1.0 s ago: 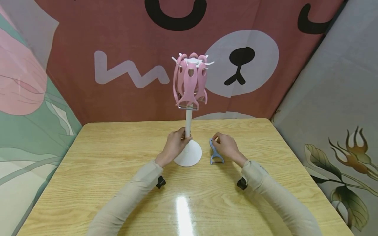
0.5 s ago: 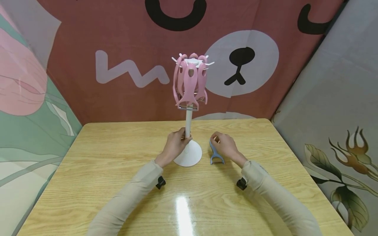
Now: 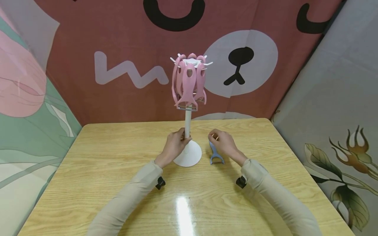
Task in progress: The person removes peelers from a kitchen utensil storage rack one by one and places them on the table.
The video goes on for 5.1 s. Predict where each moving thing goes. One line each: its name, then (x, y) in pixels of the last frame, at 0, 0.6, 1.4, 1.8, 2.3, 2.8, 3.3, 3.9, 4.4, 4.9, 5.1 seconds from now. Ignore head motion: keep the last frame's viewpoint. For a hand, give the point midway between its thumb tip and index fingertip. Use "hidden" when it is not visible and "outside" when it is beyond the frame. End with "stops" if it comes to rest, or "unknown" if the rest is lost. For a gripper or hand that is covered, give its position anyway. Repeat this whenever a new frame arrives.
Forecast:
right hand: (210, 137) (210, 134) (212, 130) (211, 129) (210, 128) (214, 119) (213, 116) (215, 109) (217, 102) (216, 101) (215, 99)

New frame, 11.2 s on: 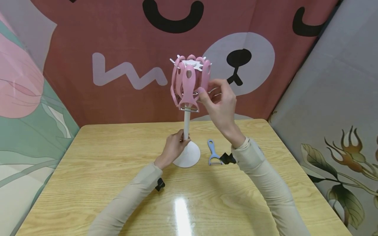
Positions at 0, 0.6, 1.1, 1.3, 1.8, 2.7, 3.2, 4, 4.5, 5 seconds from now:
pink peeler: (205, 81) (206, 82) (208, 83) (209, 82) (214, 82) (215, 85) (214, 87) (214, 89) stops
right hand: (205, 87) (207, 88) (209, 89) (210, 88) (213, 87) (215, 89) (215, 91) (215, 93) stops

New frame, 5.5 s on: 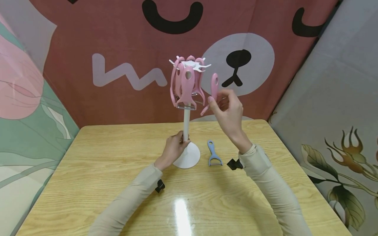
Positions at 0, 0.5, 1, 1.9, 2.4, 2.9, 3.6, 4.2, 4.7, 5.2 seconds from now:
pink peeler: (214, 93) (216, 94) (216, 95) (216, 97) (217, 98) (218, 100) (218, 100) (219, 101) (220, 102) (221, 104)
right hand: (214, 96) (216, 97) (217, 98) (218, 100) (218, 101) (219, 102) (219, 102) (219, 104) stops

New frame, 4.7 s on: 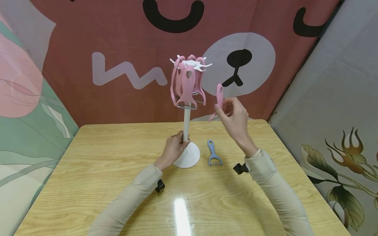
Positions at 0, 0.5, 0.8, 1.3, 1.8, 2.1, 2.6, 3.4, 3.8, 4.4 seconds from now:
pink peeler: (220, 102) (221, 104) (222, 105) (223, 107) (222, 109) (222, 111) (221, 114) (222, 118) (223, 121) (223, 124)
right hand: (221, 104) (222, 106) (222, 107) (224, 109) (223, 112) (223, 113) (223, 116) (223, 121) (224, 123) (225, 127)

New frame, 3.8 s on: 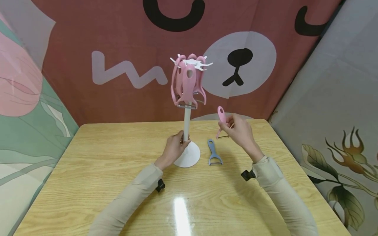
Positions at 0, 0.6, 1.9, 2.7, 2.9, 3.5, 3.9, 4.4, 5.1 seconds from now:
pink peeler: (223, 121) (224, 124) (225, 129) (225, 132) (225, 133) (226, 137) (227, 139) (228, 142) (229, 146)
right hand: (225, 123) (226, 126) (227, 132) (227, 135) (227, 135) (229, 140) (229, 142) (231, 144) (231, 147)

